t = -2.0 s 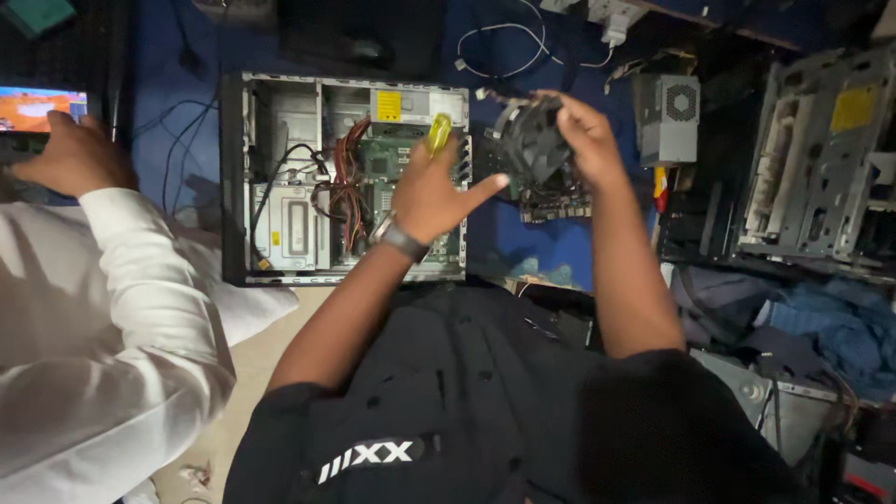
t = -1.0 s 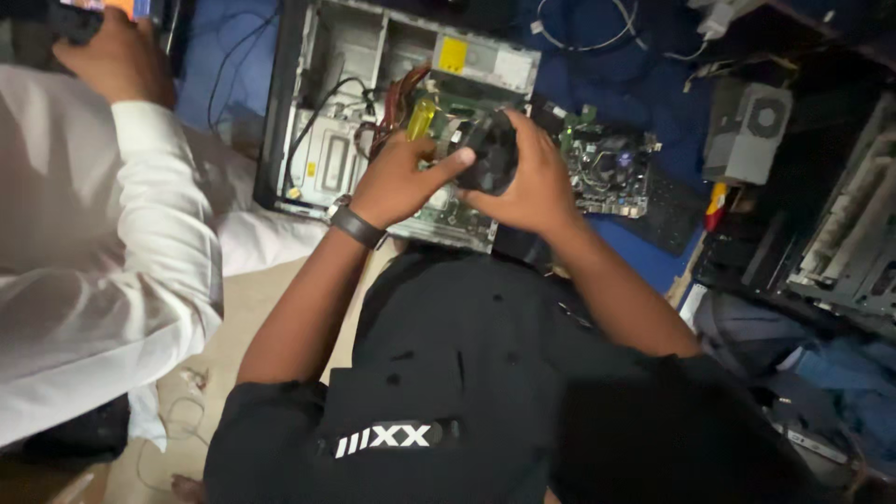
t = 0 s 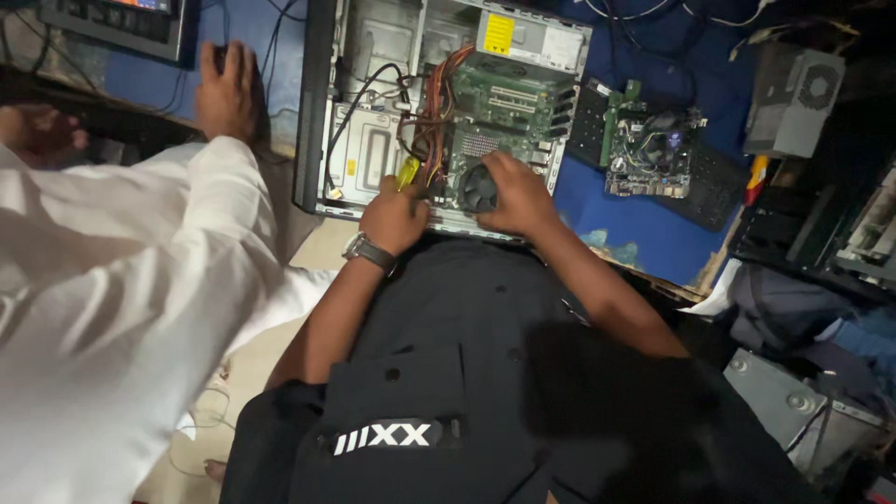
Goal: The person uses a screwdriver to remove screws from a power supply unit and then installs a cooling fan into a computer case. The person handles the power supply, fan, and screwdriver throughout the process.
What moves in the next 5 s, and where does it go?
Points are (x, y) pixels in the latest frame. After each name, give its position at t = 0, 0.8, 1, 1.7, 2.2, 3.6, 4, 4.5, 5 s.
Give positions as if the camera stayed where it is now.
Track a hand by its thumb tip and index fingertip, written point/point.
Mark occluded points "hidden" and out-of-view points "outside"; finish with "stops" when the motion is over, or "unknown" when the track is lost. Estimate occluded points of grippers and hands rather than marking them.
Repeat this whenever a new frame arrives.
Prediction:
black CPU cooling fan: (480, 190) (488, 187) (511, 186) (591, 180) stops
yellow screwdriver: (392, 196) (403, 207) (397, 215) (426, 211) (428, 218) (440, 241) (455, 245) (535, 237) (783, 337)
open desktop computer case: (442, 119) (442, 119) (442, 119) (442, 119) (445, 102) (452, 131) (475, 140) (500, 144) (538, 174)
loose motherboard with cooler: (651, 147) (651, 147) (651, 147) (668, 154) (674, 118) (673, 86) (673, 86) (673, 86) hidden
black keyboard: (654, 158) (654, 158) (654, 158) (654, 153) (661, 110) (706, 88) stops
left hand: (424, 204)/(421, 189) (440, 218)/(433, 205) (453, 238)/(447, 220) (470, 229)/(466, 211) (465, 228)/(462, 216) (467, 254)/(473, 237) (487, 256)/(496, 248) (541, 258)/(565, 243) (775, 359)/outside
right hand: (482, 220)/(485, 158) (474, 214)/(492, 154) (475, 220)/(506, 152) (684, 225)/(741, 151) (688, 188)/(744, 128) (563, 192)/(579, 177) (585, 208)/(601, 188) (612, 206)/(633, 184) (699, 347)/(733, 322)

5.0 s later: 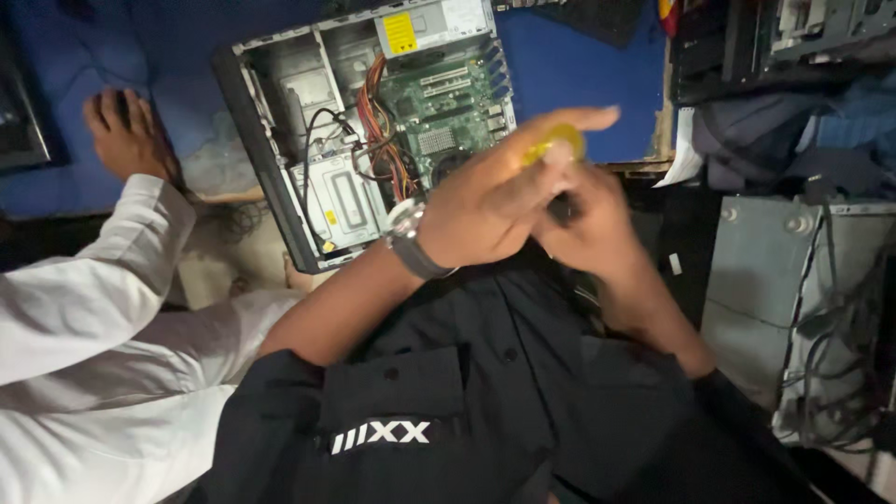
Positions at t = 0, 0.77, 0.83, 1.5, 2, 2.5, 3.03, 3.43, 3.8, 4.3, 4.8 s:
yellow screwdriver: (552, 151) (679, 221) (672, 225) (590, 215) (596, 212) (595, 213) (593, 211) stops
left hand: (554, 178)/(560, 137) (456, 202)/(481, 152) (451, 205)/(478, 153) (448, 203)/(471, 151) (443, 198)/(466, 150) (442, 200)/(469, 148) (449, 199)/(470, 147) stops
right hand: (530, 203)/(531, 161) (661, 217)/(694, 204) (651, 218)/(679, 207) (579, 216)/(578, 213) (583, 211)/(583, 210) (583, 212)/(582, 210) (581, 210)/(583, 206) (583, 208)/(587, 203) stops

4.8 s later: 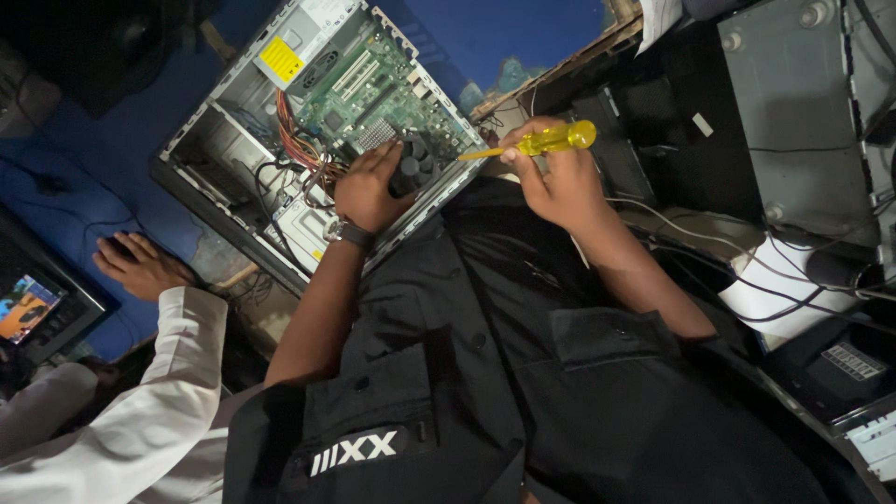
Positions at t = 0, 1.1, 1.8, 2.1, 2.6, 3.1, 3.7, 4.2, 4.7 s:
yellow screwdriver: (521, 147) (501, 150) (456, 164) (464, 167) (450, 178) stops
left hand: (413, 196)/(399, 144) (415, 194)/(400, 138) (449, 173)/(456, 157) (459, 176)/(470, 155) (407, 205)/(394, 150) stops
right hand: (511, 150)/(512, 145) (495, 158)/(499, 142) (435, 174)/(457, 143) (466, 184)/(454, 155) (462, 183)/(460, 154) (463, 179)/(459, 150) (464, 176)/(459, 148) (461, 179)/(454, 150) (460, 180)/(452, 151)

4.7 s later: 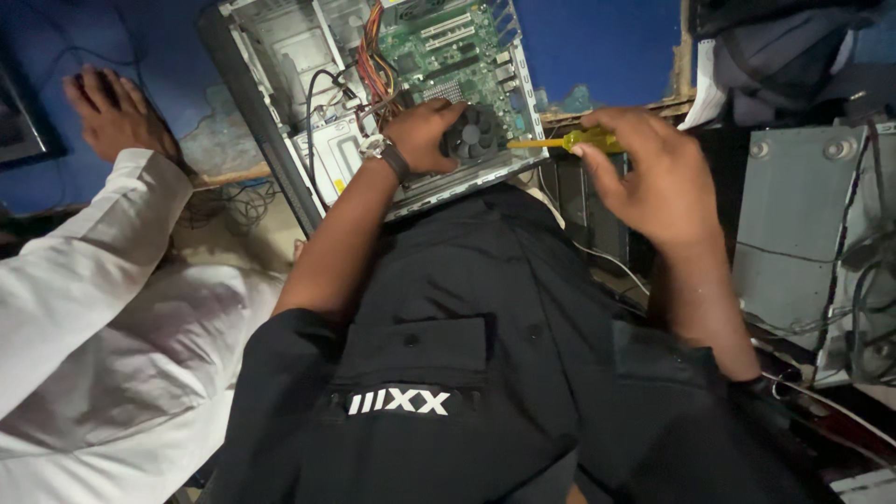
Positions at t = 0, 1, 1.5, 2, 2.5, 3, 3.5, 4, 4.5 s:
yellow screwdriver: (567, 141) (565, 158) (547, 153) (548, 136) (608, 177) (560, 172) (550, 170) stops
left hand: (452, 166)/(460, 102) (456, 161)/(463, 106) (456, 158)/(462, 105) (459, 166)/(461, 105) (462, 135)/(465, 104) (461, 160)/(470, 102) stops
right hand: (580, 146)/(592, 115) (552, 170)/(584, 157) (566, 178)/(566, 140) (578, 145)/(580, 122) (626, 200)/(661, 182) (565, 192)/(596, 175) (557, 191)/(586, 171) (556, 197)/(580, 183) (568, 186)/(576, 179)

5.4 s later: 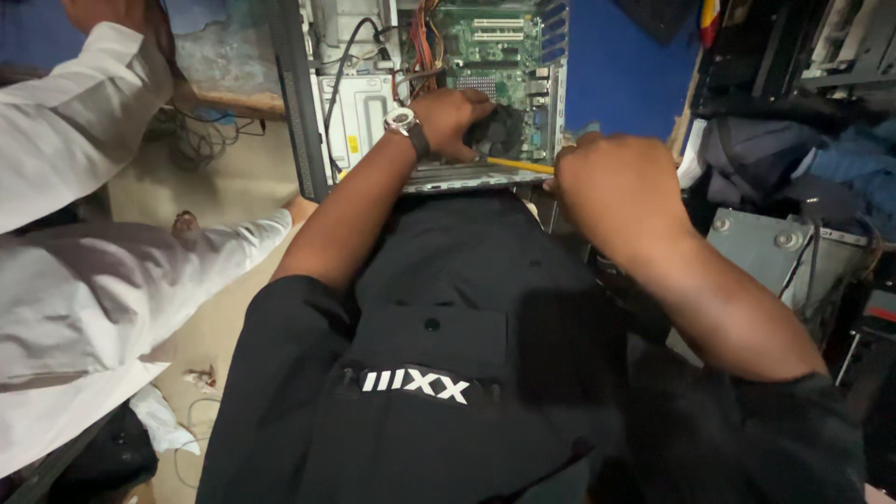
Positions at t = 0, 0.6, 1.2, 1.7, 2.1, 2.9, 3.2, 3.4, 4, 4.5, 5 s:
black CPU cooling fan: (496, 132) (496, 133) (497, 132) (497, 130) (497, 131) (482, 129) (482, 146) stops
yellow screwdriver: (552, 171) (551, 166) (555, 178) (538, 166) (531, 168) (510, 138) (375, 120) (334, 139) (345, 140) (352, 138) (358, 137)
left hand: (470, 160)/(489, 106) (469, 158)/(492, 106) (472, 158)/(492, 107) (469, 157)/(492, 104) (470, 158)/(491, 105) (494, 162)/(504, 151) (390, 153)/(403, 135) (355, 165)/(364, 148) (359, 172)/(369, 156) (365, 173)/(375, 155) (372, 172)/(379, 157)
right hand: (566, 187)/(582, 182) (580, 175)/(585, 176) (553, 193)/(585, 195) (569, 181)/(575, 184) (566, 181)/(565, 171) (532, 109)/(541, 69) (491, 180)/(495, 109) (484, 175)/(488, 106) (486, 176)/(493, 107) (487, 176)/(496, 103) (483, 177)/(489, 111)

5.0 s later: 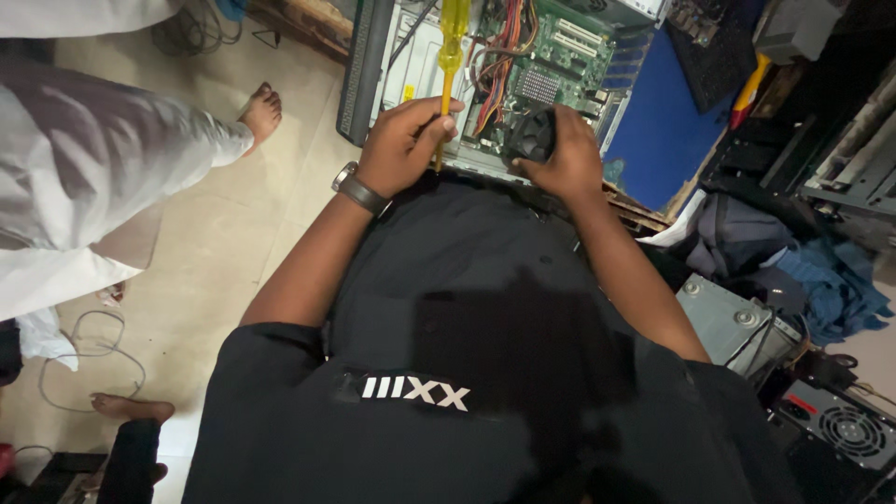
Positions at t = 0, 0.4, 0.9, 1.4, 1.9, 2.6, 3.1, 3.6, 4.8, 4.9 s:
black CPU cooling fan: (532, 136) (529, 136) (525, 133) (543, 130) (563, 126) (563, 126) (563, 126) (563, 126) hidden hidden
yellow screwdriver: (448, 76) (442, 67) (478, 81) (643, 138) (646, 189) (621, 185) (618, 197) hidden hidden hidden
left hand: (448, 120)/(458, 106) (446, 113)/(456, 100) (473, 125)/(483, 110) (589, 149)/(608, 132) (593, 180)/(611, 172) (569, 177)/(590, 168) (572, 189)/(584, 176) (575, 177)/(588, 160) (503, 120)/(524, 92) (506, 121)/(524, 93)
right hand: (519, 165)/(555, 105) (518, 168)/(556, 104) (515, 169)/(554, 98) (685, 142)/(753, 94) (683, 200)/(740, 173) (649, 201)/(696, 174) (631, 187)/(658, 206) (631, 174)/(659, 201) (630, 147)/(650, 124) (628, 147)/(645, 132)

